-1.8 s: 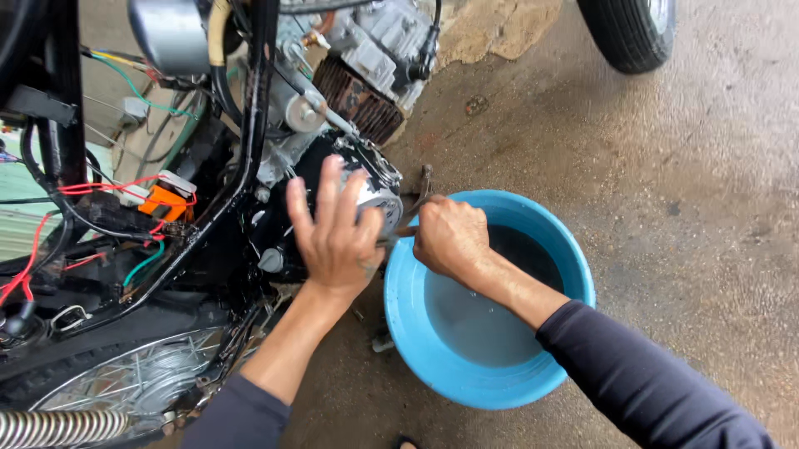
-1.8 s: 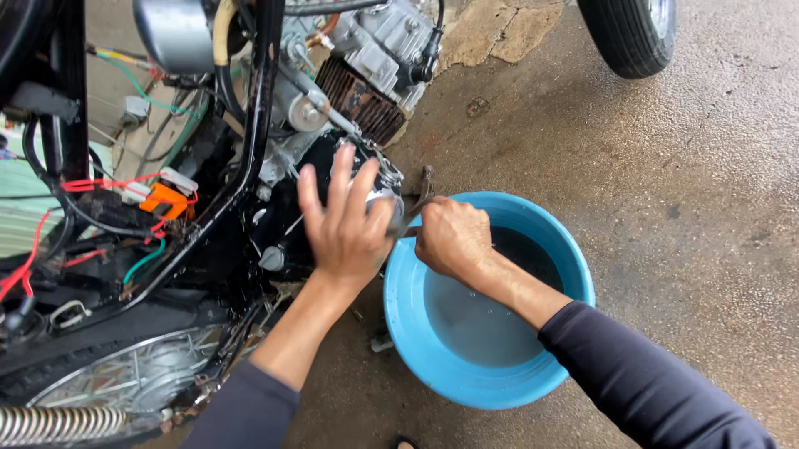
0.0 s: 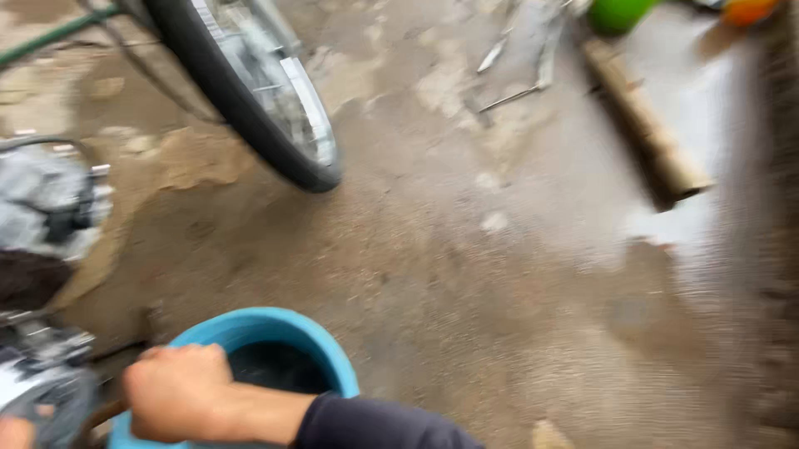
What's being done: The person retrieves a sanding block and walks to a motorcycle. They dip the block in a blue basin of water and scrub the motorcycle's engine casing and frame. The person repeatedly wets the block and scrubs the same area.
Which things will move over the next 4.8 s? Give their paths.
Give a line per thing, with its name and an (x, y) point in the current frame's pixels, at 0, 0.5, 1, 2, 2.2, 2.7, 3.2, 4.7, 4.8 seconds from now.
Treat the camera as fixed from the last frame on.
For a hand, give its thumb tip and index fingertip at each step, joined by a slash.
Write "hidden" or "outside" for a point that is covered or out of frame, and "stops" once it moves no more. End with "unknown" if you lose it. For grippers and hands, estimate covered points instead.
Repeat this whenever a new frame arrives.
dark gray sanding block: hidden outside outside outside (51, 436) outside outside outside outside

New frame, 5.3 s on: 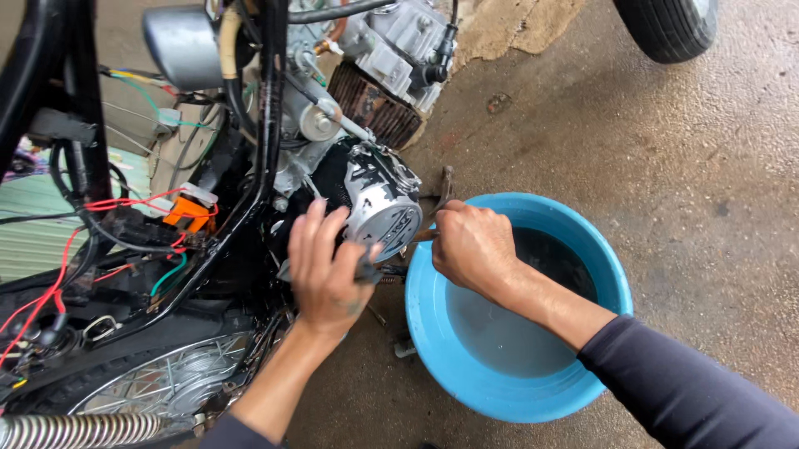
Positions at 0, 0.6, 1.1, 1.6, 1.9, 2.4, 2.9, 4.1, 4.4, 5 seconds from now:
dark gray sanding block: (368, 267) (356, 269) (339, 274) (364, 245) (357, 264) (361, 246) (357, 260) (360, 282) (376, 267) (383, 275)
left hand: (383, 244)/(360, 253) (375, 247)/(345, 258) (365, 259)/(322, 265) (386, 236)/(348, 233) (369, 244)/(342, 252) (367, 233)/(349, 243) (368, 243)/(352, 257) (349, 256)/(349, 261) (370, 235)/(369, 241) (377, 241)/(376, 247)

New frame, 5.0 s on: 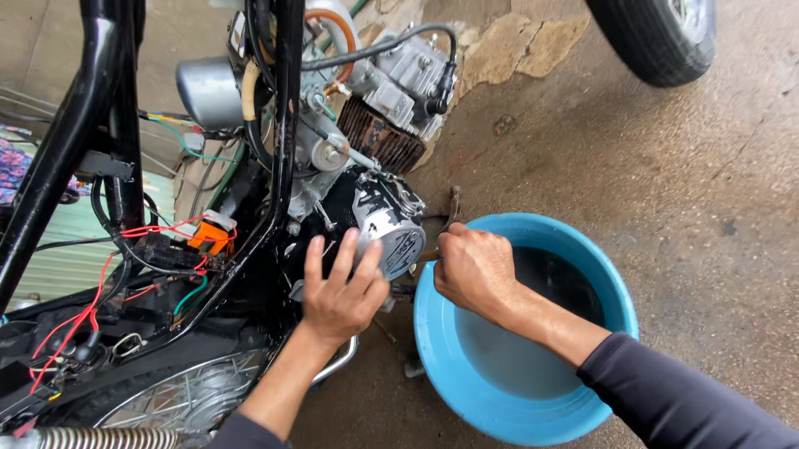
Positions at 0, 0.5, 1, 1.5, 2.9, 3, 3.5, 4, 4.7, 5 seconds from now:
dark gray sanding block: (386, 297) (363, 298) (362, 296) (391, 281) (384, 287) (381, 292) (372, 298) (378, 278) (402, 279) (396, 286)
left hand: (380, 264)/(379, 270) (361, 274)/(353, 286) (374, 273)/(355, 287) (396, 251)/(386, 261) (389, 257)/(377, 266) (387, 257)/(375, 269) (376, 266)/(364, 279) (383, 249)/(369, 261) (404, 247)/(394, 260) (391, 248)/(386, 265)

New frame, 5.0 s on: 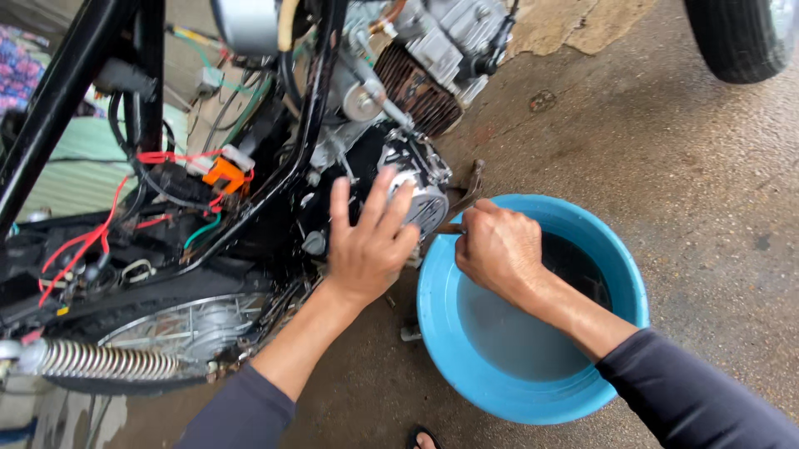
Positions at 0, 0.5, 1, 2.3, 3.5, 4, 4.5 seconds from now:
dark gray sanding block: (413, 256) (468, 232) (457, 227) (399, 282) (426, 232) (432, 224) (430, 233)
left hand: (414, 215)/(406, 232) (496, 205)/(471, 198) (460, 203)/(455, 197) (404, 253)/(400, 270) (423, 205)/(416, 225) (423, 198)/(419, 212) (426, 207)/(419, 224)
right hand: (464, 240)/(476, 236) (464, 247)/(477, 240) (463, 245)/(471, 239) (460, 247)/(470, 241) (457, 242)/(453, 231) (462, 244)/(455, 232) (467, 244)/(460, 230)

